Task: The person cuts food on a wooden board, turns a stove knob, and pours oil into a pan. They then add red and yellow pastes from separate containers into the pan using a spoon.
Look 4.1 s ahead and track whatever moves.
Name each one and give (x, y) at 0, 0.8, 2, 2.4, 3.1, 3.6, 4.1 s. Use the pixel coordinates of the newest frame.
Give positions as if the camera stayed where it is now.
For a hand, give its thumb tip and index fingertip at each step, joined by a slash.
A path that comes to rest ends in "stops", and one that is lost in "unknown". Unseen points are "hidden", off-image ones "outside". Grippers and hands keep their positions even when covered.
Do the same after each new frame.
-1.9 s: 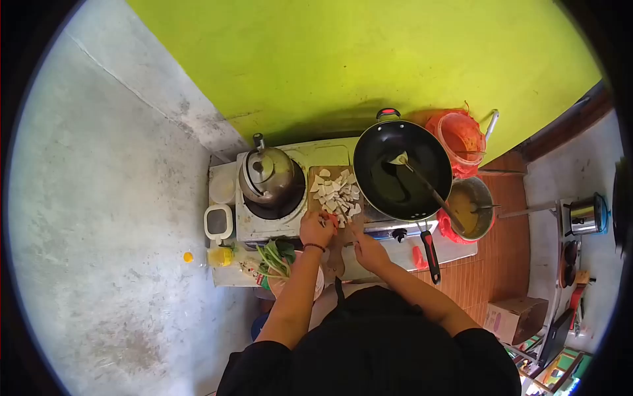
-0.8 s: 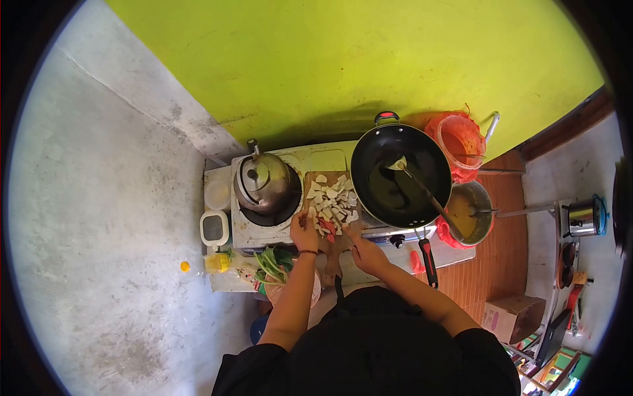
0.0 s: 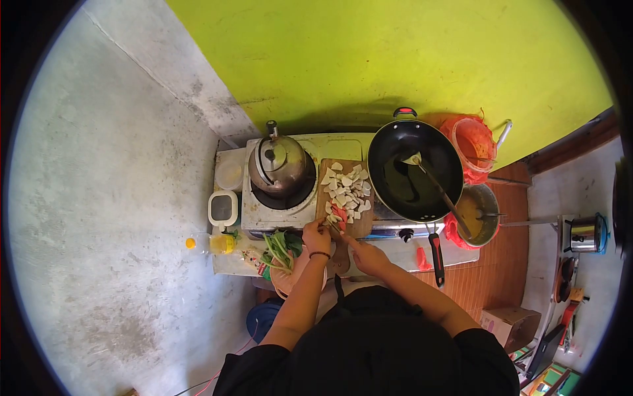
kitchen knife: (338, 231) (344, 225) (374, 198) (373, 203) (336, 235) (343, 234) (340, 239)
pale food slice: hidden hidden hidden hidden (316, 216) (328, 225) (328, 225)
left hand: (324, 227)/(322, 218) (326, 223)/(324, 217) (358, 176)/(356, 175) (362, 180)/(362, 175) (316, 217)/(311, 215) (329, 226)/(326, 222) (327, 228)/(323, 226)
right hand: (355, 254)/(346, 232) (355, 247)/(349, 225) (379, 233)/(381, 208) (377, 231)/(380, 208) (354, 256)/(344, 234) (357, 256)/(348, 233) (358, 260)/(346, 239)

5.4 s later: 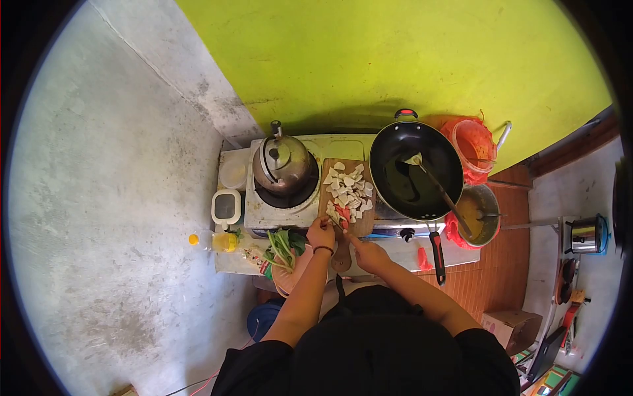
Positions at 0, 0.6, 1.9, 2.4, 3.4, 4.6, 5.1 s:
kitchen knife: (343, 231) (346, 229) (367, 216) (340, 232) (339, 232) (372, 215) (364, 220)
left hand: (329, 222)/(326, 218) (328, 222)/(326, 216) (345, 203)/(342, 197) (319, 217)/(314, 213) (324, 225)/(323, 217) (355, 203)/(357, 196) (366, 196)/(368, 190)
right hand: (357, 253)/(347, 230) (357, 251)/(348, 229) (371, 240)/(372, 216) (353, 253)/(344, 230) (354, 253)/(345, 231) (374, 240)/(376, 216) unknown

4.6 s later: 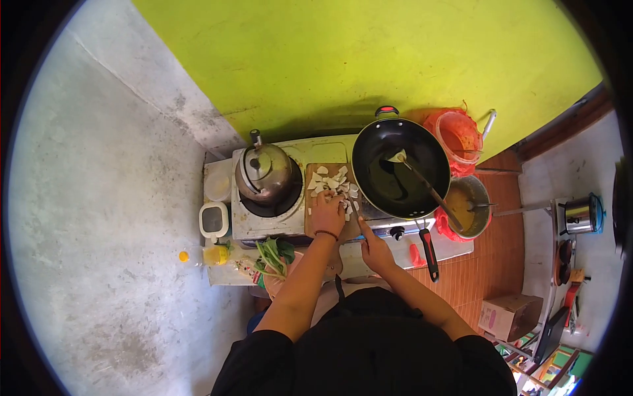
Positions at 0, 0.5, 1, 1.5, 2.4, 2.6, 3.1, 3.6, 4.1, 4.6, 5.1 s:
kitchen knife: (359, 218) (351, 223) (342, 228) (335, 232) (331, 238) (331, 237) (333, 231) (345, 224) (355, 220) (327, 239) (329, 237)
pale food slice: hidden hidden (317, 206) (314, 225) (320, 230) (319, 229) (320, 225) hidden hidden hidden hidden
pale food slice: hidden hidden hidden hidden hidden hidden hidden hidden hidden (307, 213) (316, 227)
left hand: (341, 207)/(342, 200) (351, 198)/(352, 192) (315, 204)/(313, 203) (311, 226)/(307, 223) (315, 235)/(314, 225) (315, 235)/(313, 226) (317, 230)/(314, 222) (322, 201)/(320, 195) (333, 188)/(330, 182) (302, 217)/(298, 214) (314, 230)/(311, 225)

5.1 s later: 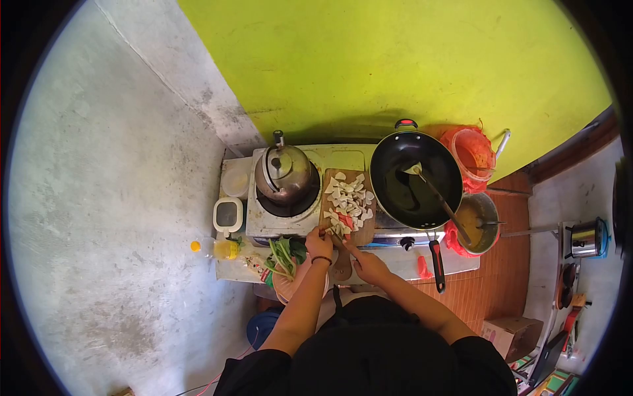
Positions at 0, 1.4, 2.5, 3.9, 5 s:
kitchen knife: (342, 241) (349, 235) (353, 240) (338, 245) (368, 225)
pale food slice: hidden hidden (329, 209) (328, 231) hidden
left hand: (327, 233)/(325, 228) (328, 230)/(328, 222) (328, 211)/(325, 210) (325, 236)/(321, 231) (341, 203)/(339, 200)
right hand: (355, 263)/(347, 241) (358, 259)/(354, 236) (362, 260)/(356, 236) (353, 263)/(342, 244) (371, 248)/(373, 223)

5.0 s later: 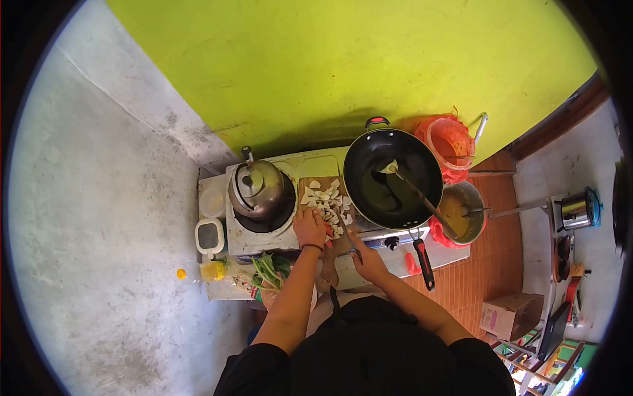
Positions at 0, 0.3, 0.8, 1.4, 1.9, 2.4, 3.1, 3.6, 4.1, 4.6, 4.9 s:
kitchen knife: (347, 233) (352, 224) (349, 226) (325, 249) (326, 254) (325, 255) (337, 246) (354, 233) stops
pale food slice: hidden hidden hidden (300, 238) (313, 246) (315, 245) hidden hidden hidden hidden hidden
left hand: (317, 213)/(316, 210) (325, 201)/(321, 194) (325, 200)/(321, 198) (300, 243)/(298, 236) (309, 251)/(308, 242) (311, 251)/(309, 244) (316, 238)/(313, 231) (338, 209)/(339, 200) (330, 208)/(329, 203) (328, 198)/(324, 192) (329, 191)/(324, 186)
right hand: (353, 255)/(352, 231) (358, 251)/(357, 227) (356, 252)/(354, 227) (344, 271)/(330, 249) (343, 275)/(331, 253) (343, 274)/(330, 255) (346, 265)/(341, 242) (360, 258)/(358, 234) stops

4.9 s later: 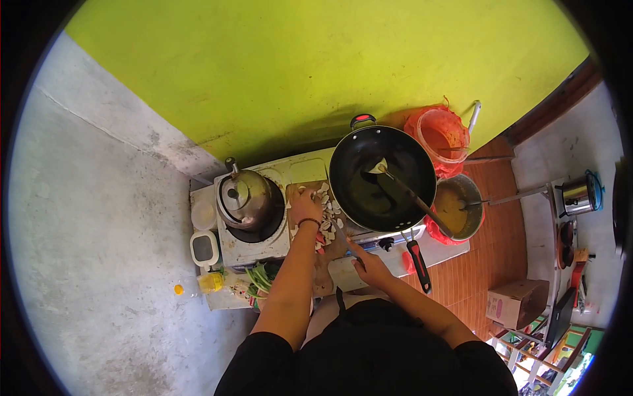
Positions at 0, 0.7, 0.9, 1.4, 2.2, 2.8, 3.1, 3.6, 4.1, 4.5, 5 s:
kitchen knife: (347, 240) (339, 244) (332, 247) (318, 258) (314, 261) (310, 260) (309, 260) (317, 255) (328, 242) (342, 230) (333, 243)
pale food slice: hidden (299, 217) (293, 227) (299, 246) (301, 249) (301, 249) (300, 249) (304, 246) hidden hidden hidden
left hand: (317, 197)/(312, 192) (305, 218)/(301, 215) (292, 227)/(290, 227) (297, 247)/(292, 249) (299, 255)/(294, 248) (298, 257)/(295, 249) (298, 256)/(294, 249) (303, 251)/(300, 244) (305, 227)/(303, 221) (327, 207)/(325, 200) (301, 209)/(298, 209)
right hand: (355, 263)/(351, 238) (348, 267)/(343, 242) (347, 271)/(337, 248) (336, 276)/(321, 257) (332, 280)/(319, 260) (330, 278)/(316, 259) (327, 279)/(312, 259) (332, 273)/(319, 254) (340, 265)/(333, 241) (352, 260)/(349, 235) (345, 266)/(338, 243)

